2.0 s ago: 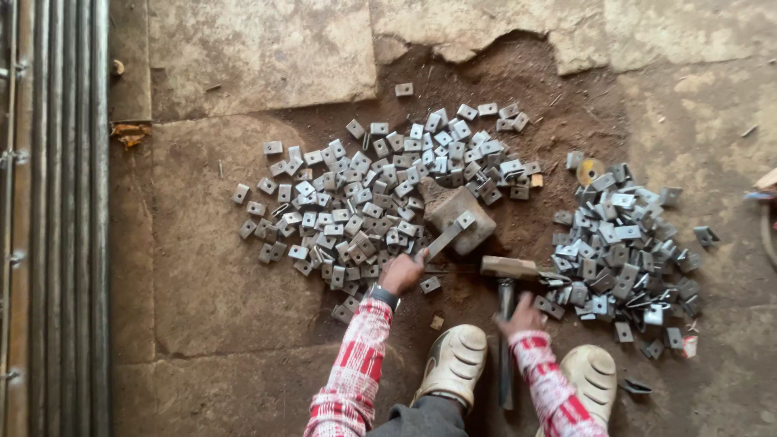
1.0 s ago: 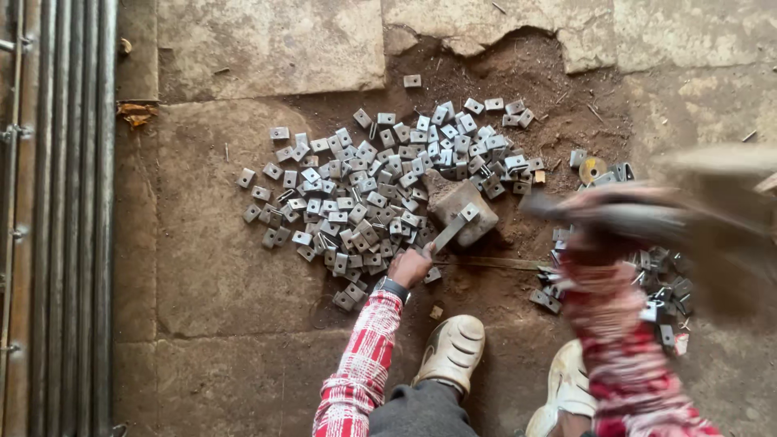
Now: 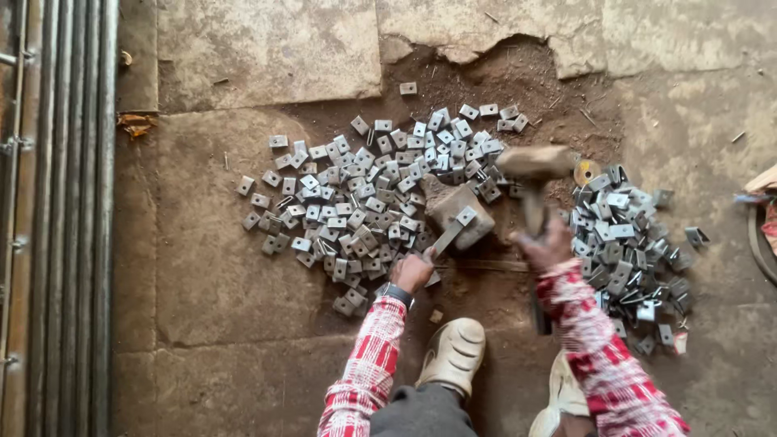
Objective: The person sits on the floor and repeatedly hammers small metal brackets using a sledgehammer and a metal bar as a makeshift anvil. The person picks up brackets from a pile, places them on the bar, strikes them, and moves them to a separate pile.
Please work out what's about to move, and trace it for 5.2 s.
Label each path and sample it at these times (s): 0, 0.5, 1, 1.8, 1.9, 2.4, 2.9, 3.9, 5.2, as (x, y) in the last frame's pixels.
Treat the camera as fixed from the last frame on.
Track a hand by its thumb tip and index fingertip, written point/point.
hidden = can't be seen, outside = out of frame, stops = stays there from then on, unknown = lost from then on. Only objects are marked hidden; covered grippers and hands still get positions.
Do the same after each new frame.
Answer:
sledgehammer with metal handle: (533, 188) (501, 209) (498, 217) (509, 242) (509, 263) (495, 287) stops
flat metal bar: (444, 238) (442, 240) (445, 240) (442, 240) (443, 239) (415, 199) (430, 252) (440, 243) (445, 236)
small folded metal bracket: (466, 215) (464, 216) (466, 217) (464, 216) (464, 212) (416, 165) hidden hidden hidden
small folded metal bracket: hidden hidden hidden hidden hidden hidden (569, 246) (476, 211) (467, 216)
left hand: (431, 246)/(417, 262) (430, 245)/(417, 260) (431, 248)/(416, 263) (429, 248)/(416, 261) (434, 249)/(426, 272) (410, 211)/(420, 229) (414, 277)/(408, 299) (420, 259)/(417, 279) (427, 244)/(411, 261)
right hand: (512, 230)/(536, 208) (490, 250)/(519, 216) (495, 249)/(515, 229) (491, 278)/(514, 254) (488, 298)/(502, 288) (488, 313)/(504, 305) (561, 249)/(575, 252) (480, 219)/(477, 201) (484, 314)/(504, 303)

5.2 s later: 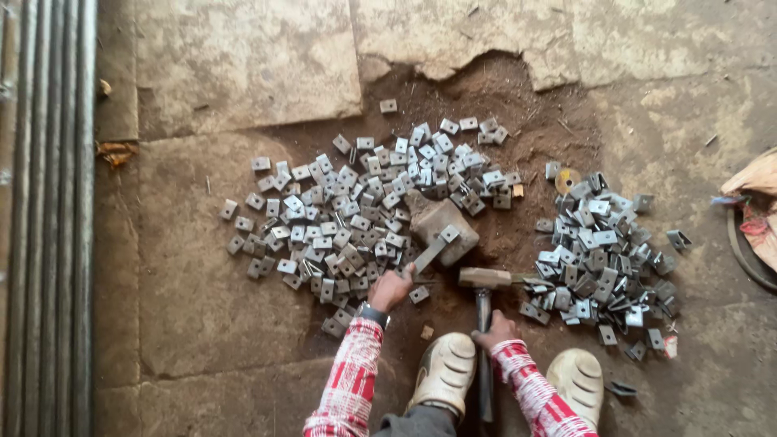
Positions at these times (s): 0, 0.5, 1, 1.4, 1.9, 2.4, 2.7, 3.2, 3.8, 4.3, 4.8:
sledgehammer with metal handle: (483, 301) (512, 255) (478, 226) (578, 169) (505, 206) (478, 229) (553, 189) (521, 198) (508, 214) (490, 288) (477, 300)
flat metal bar: (429, 254) (430, 251) (428, 255) (430, 254) (432, 256) (431, 261) (433, 252) (429, 253) (430, 255) (432, 253) (413, 226)
small folded metal bracket: (449, 233) (451, 230) (449, 232) (450, 231) (452, 234) (452, 238) (453, 229) (449, 229) (450, 232) (451, 227) (418, 189)
left hand: (411, 264)/(396, 281) (413, 261)/(402, 278) (412, 262)/(400, 281) (415, 263)/(401, 280) (415, 261)/(402, 278) (416, 262)/(404, 278) (418, 264)/(406, 279) (416, 262)/(404, 278) (415, 260)/(404, 278) (417, 267)/(410, 274) (407, 254)/(414, 262)
right hand: (472, 330)/(491, 318) (501, 294)/(512, 285) (478, 251)/(497, 229) (525, 223)/(560, 185) (498, 246)/(519, 217) (482, 261)/(504, 226) (516, 225)/(543, 207) (501, 246)/(528, 221) (494, 250)/(521, 222) (485, 320)/(509, 291) (481, 320)/(490, 307)

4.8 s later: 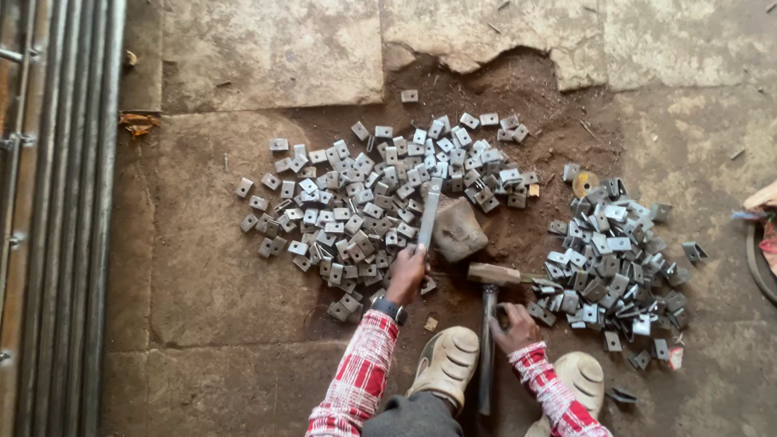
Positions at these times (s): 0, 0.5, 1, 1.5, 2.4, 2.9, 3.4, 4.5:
sledgehammer with metal handle: (489, 297) (495, 288) (495, 288) (495, 288) (495, 288) (495, 288) (503, 287) (561, 180)
flat metal bar: (429, 221) (419, 256) (426, 258) (440, 263) (441, 245) stops
small folded metal bracket: hidden hidden (561, 234) (503, 233) (468, 222) stops
left hand: (421, 248)/(428, 256) (408, 283)/(412, 293) (412, 285)/(413, 299) (426, 277)/(422, 284) (422, 258)/(420, 272) (425, 248)/(410, 270) (427, 256)/(412, 276) (430, 253)/(415, 268)
right hand: (490, 318)/(501, 307) (567, 231)/(574, 217) (549, 237)/(568, 231) (502, 238)/(503, 225) (476, 222)/(464, 211) (493, 239)/(498, 232) (490, 305)/(490, 301) (536, 227)/(549, 212)

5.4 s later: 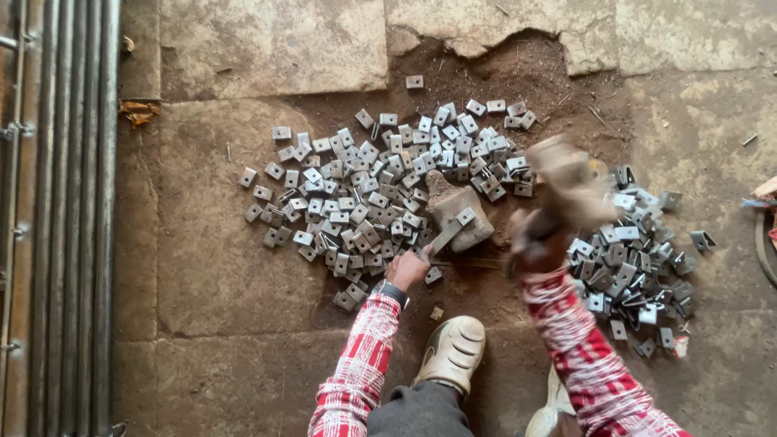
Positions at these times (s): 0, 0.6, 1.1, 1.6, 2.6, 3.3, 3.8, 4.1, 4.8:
sledgehammer with metal handle: (556, 202) (534, 205) (586, 201) (556, 195) (491, 297) (495, 289) stops
flat metal bar: (443, 237) (442, 236) (444, 240) (447, 238) (433, 204) (438, 264) (441, 258) (444, 253) (433, 244)
small folded metal bracket: (466, 216) (465, 216) (467, 218) (470, 216) (442, 166) hidden hidden hidden hidden
small folded metal bracket: hidden hidden hidden hidden hidden hidden (573, 256) (561, 248) (471, 217)
left hand: (429, 246)/(414, 260) (429, 245)/(413, 259) (431, 248)/(414, 259) (431, 248)/(416, 261) (428, 222)/(436, 235) (419, 291)/(411, 300) (427, 286)/(408, 283) (429, 282)/(414, 285) (413, 265)/(407, 291)
right hand: (511, 233)/(538, 214) (507, 226)/(532, 208) (523, 226)/(559, 209) (518, 223)/(553, 198) (486, 314)/(497, 310) (556, 259)/(570, 247) (569, 255)/(591, 243) (573, 246)/(563, 235) (472, 220)/(475, 208)

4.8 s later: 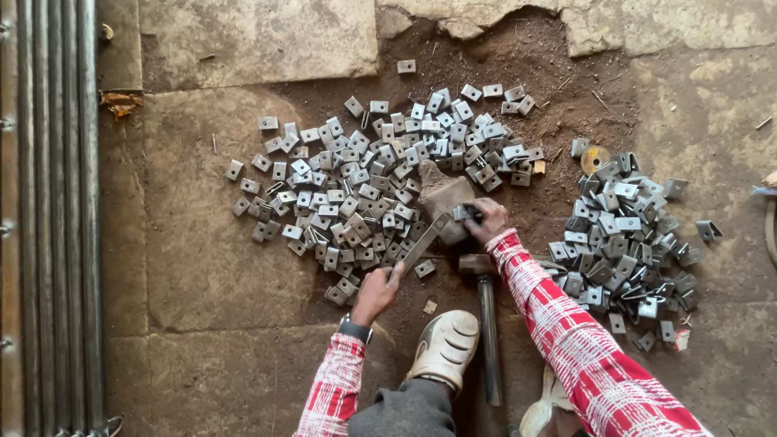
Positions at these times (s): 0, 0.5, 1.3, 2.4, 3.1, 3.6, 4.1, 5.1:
sledgehammer with metal handle: (484, 288) (484, 288) (489, 283) (567, 175) (575, 172) (539, 181) (502, 199) (488, 294)
flat metal bar: (422, 243) (428, 234) (432, 236) (435, 239) (437, 237) (438, 241) (435, 236) (439, 221)
small folded metal bracket: (464, 212) (456, 213) (456, 215) (457, 216) (459, 217) (460, 220) (457, 214) (466, 193)
left hand: (401, 264)/(396, 290) (409, 241)/(396, 266) (414, 245)/(398, 260) (419, 249)/(406, 265) (420, 246)/(406, 264) (420, 249)/(409, 267) (423, 257)/(410, 261) (422, 241)/(415, 246)
right hand: (464, 216)/(468, 204) (466, 222)/(453, 203) (479, 299)/(479, 293) (539, 219)/(558, 191) (527, 206)/(558, 177) (517, 220)/(544, 198) (496, 235)/(520, 209) (485, 309)/(501, 296)

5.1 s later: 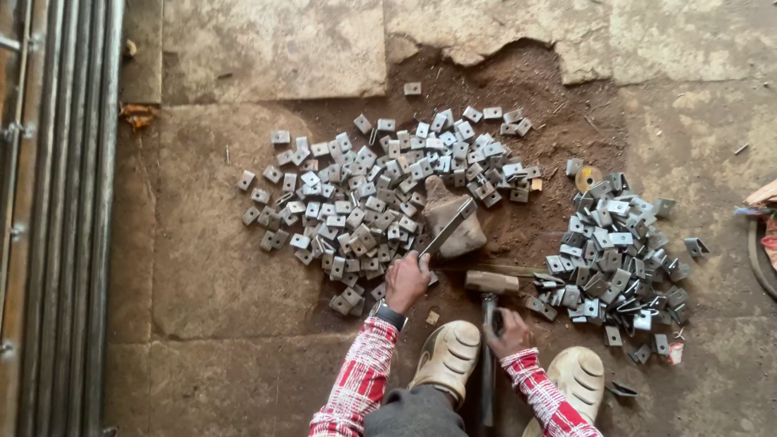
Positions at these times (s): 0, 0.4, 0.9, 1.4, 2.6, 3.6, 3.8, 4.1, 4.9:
sledgehammer with metal handle: (489, 305) (487, 309) (490, 303) (490, 303) (490, 303) (490, 303) (492, 300) (503, 277) (507, 205)
flat metal bar: (442, 234) (428, 217) (421, 274) (426, 264) (424, 254) (435, 241) stops
small folded metal bracket: (467, 208) (454, 184) hidden hidden hidden hidden hidden hidden hidden
small folded metal bracket: hidden hidden hidden (568, 253) (461, 228) (459, 226) stops
left hand: (425, 253)/(418, 259) (412, 237)/(406, 249) (400, 301)/(393, 300) (406, 295)/(402, 301) (406, 266)/(405, 281) (416, 246)/(398, 264) (414, 247)/(398, 265) (415, 247)/(403, 267) (418, 249)/(405, 265)
right hand: (486, 322)/(501, 309) (489, 312)/(504, 300) (531, 286)/(543, 278) (546, 276)/(559, 256) (464, 236)/(459, 218) (485, 319)/(512, 306) (480, 317)/(500, 310) (489, 307)/(496, 296) (493, 245)/(520, 213)

